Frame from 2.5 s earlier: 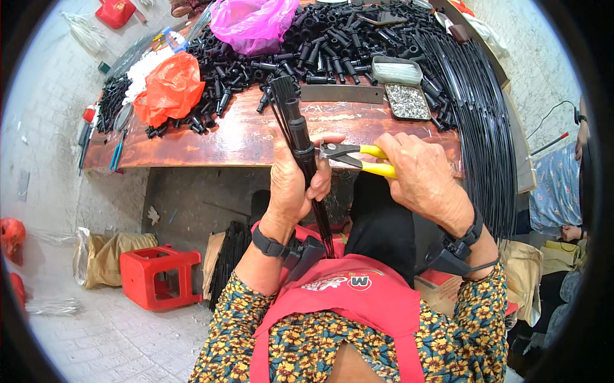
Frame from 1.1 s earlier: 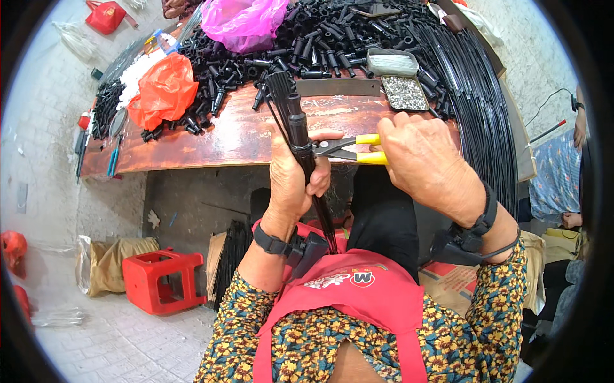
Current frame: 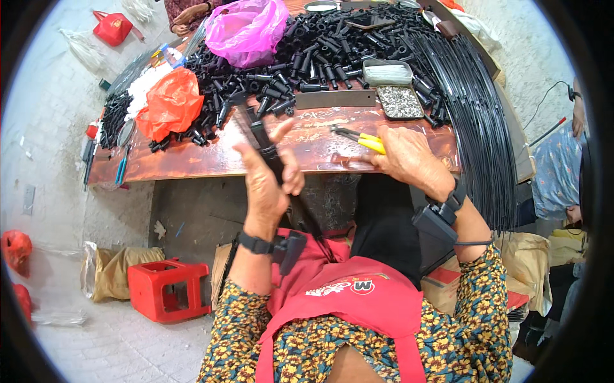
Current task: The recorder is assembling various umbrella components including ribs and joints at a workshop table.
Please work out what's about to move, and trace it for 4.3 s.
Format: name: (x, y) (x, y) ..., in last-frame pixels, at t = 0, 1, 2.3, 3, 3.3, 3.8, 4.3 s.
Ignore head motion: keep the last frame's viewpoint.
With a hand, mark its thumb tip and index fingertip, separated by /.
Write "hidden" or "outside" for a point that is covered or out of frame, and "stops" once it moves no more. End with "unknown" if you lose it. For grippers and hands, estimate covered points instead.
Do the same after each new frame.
black umbrella rib bundle: (281, 174) hidden outside outside outside outside outside
yellow-handled pliers: (366, 141) (355, 77) outside outside (342, 92) hidden hidden
left hand: (230, 144)/(293, 124) outside outside outside outside outside outside
right hand: (372, 158)/(384, 144) (358, 87)/(375, 73) outside outside (307, 78)/(325, 127) unknown

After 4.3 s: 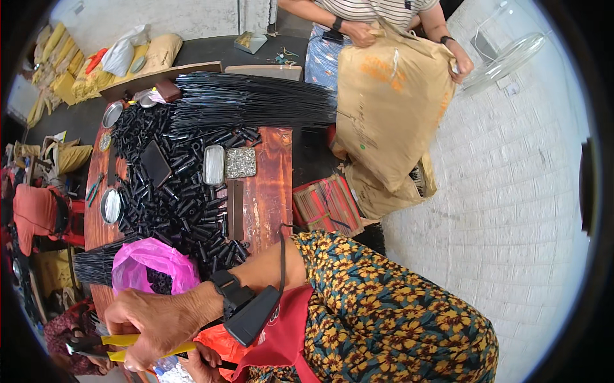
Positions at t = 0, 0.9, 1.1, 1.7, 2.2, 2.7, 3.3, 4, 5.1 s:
black umbrella rib bundle: (200, 357) (173, 341) (172, 341) (176, 330) (172, 323) (173, 321) (175, 317) hidden (238, 282)
yellow-handled pliers: (115, 347) (126, 321) (127, 318) (129, 299) (132, 283) (138, 280) (142, 273) (159, 228) (319, 323)
left hand: (185, 341)/(196, 340) (175, 330)/(178, 328) (175, 330)/(183, 337) (183, 321)/(186, 317) (183, 317)/(190, 311) (184, 316)/(191, 309) (185, 312)/(193, 305) (137, 281)/(140, 263) outside
right hand: (141, 365)/(135, 348) (147, 337)/(141, 317) (146, 335)/(141, 316) (146, 315)/(143, 296) (147, 299)/(147, 283) (150, 296)/(152, 279) (157, 290)/(158, 273) (187, 283)/(157, 277) outside

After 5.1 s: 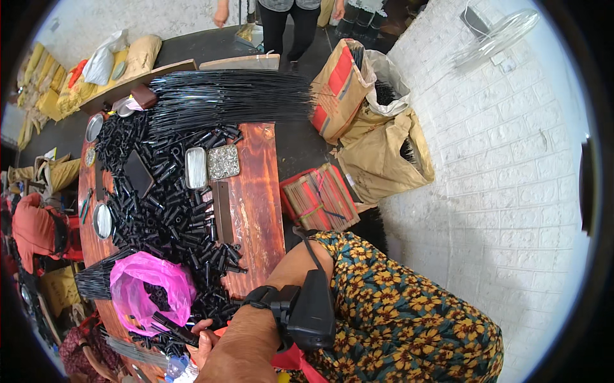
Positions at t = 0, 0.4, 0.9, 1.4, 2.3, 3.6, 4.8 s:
black umbrella rib bundle: (192, 338) outside outside outside (225, 291) (375, 231) (364, 278)
yellow-handled pliers: (284, 377) outside outside outside (193, 252) (317, 145) (265, 159)
right hand: outside outside outside outside (188, 258)/(192, 258) (344, 140)/(336, 141) (293, 165)/(281, 155)

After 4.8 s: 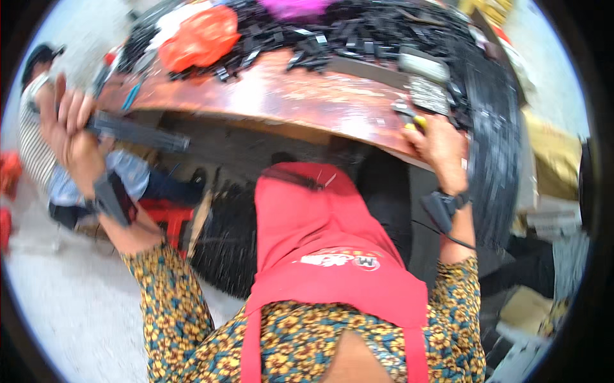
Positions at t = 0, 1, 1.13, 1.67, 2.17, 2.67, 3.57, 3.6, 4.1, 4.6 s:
black umbrella rib bundle: (163, 140) (286, 184) (285, 182) (396, 201) (394, 120) (399, 121) (374, 133) (374, 133) (357, 135) (368, 129)
yellow-handled pliers: (413, 121) (430, 131) stops
left hand: (45, 102)/(64, 77) (188, 127)/(227, 100) (189, 124)/(226, 98) (273, 134)/(308, 132) (354, 135)/(356, 135) (438, 111)/(420, 81) (407, 86)/(387, 61) (406, 86)/(388, 63) (368, 74)/(364, 59) (389, 67)/(382, 53)
right hand: (408, 132)/(424, 124) (348, 211)/(346, 195) (342, 217)/(338, 186) (390, 194)/(385, 172) (390, 155)/(396, 158) (380, 164)/(383, 163) (355, 163)/(363, 162) (355, 162)/(363, 161) (343, 159)/(349, 151) (349, 153)/(356, 148)

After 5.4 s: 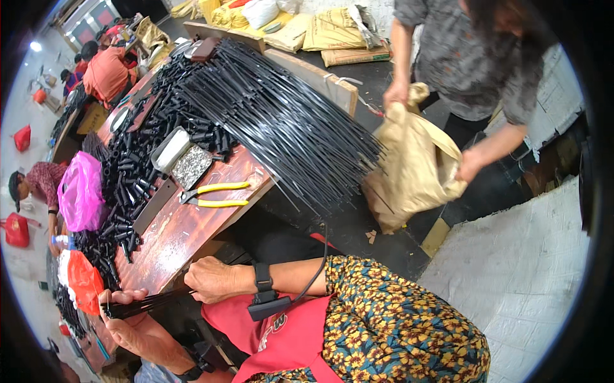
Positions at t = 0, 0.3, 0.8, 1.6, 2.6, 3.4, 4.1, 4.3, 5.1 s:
black umbrella rib bundle: (175, 295) (183, 294) (187, 285) (257, 329) (187, 310) (218, 318) outside outside (134, 377)
left hand: (108, 327)/(107, 289) (113, 322)/(124, 285) (141, 293)/(146, 264) outside/(217, 347) (96, 305)/(98, 267) (95, 319)/(103, 269) (84, 359)/(85, 339) (77, 355)/(79, 345) (72, 339)/(77, 338)
right hand: (198, 295)/(201, 283) (197, 294)/(201, 283) (203, 297)/(205, 287) (264, 323)/(252, 305) (368, 233)/(359, 237) (422, 150)/(414, 145) (115, 372)/(106, 360) (110, 375)/(100, 363) (94, 346)/(96, 338)

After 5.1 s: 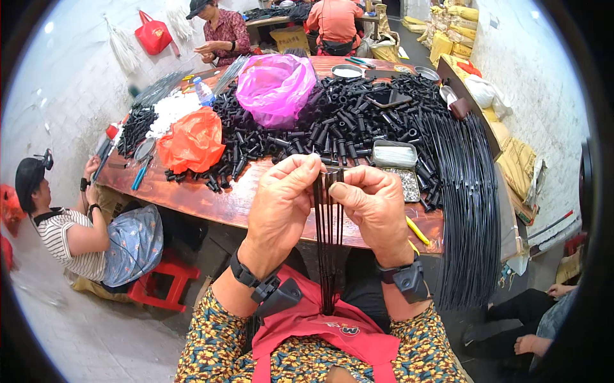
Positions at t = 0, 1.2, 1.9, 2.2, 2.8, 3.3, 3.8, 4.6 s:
black umbrella rib bundle: (329, 239) (311, 264) (306, 261) (300, 262) (322, 238) (333, 216) (348, 213) (349, 222)
left hand: (308, 158)/(317, 165) (309, 181)/(317, 186) (308, 203)/(319, 186) (300, 194)/(321, 189) (315, 159)/(323, 165) (335, 148)/(344, 152) (284, 188)/(283, 183) (288, 165)/(293, 163)
right hand: (334, 189)/(337, 188) (344, 205)/(336, 191) (327, 204)/(319, 211) (322, 212)/(314, 217) (321, 178)/(322, 193) (337, 163)/(334, 170) (372, 156)/(367, 163) (360, 168)/(356, 180)

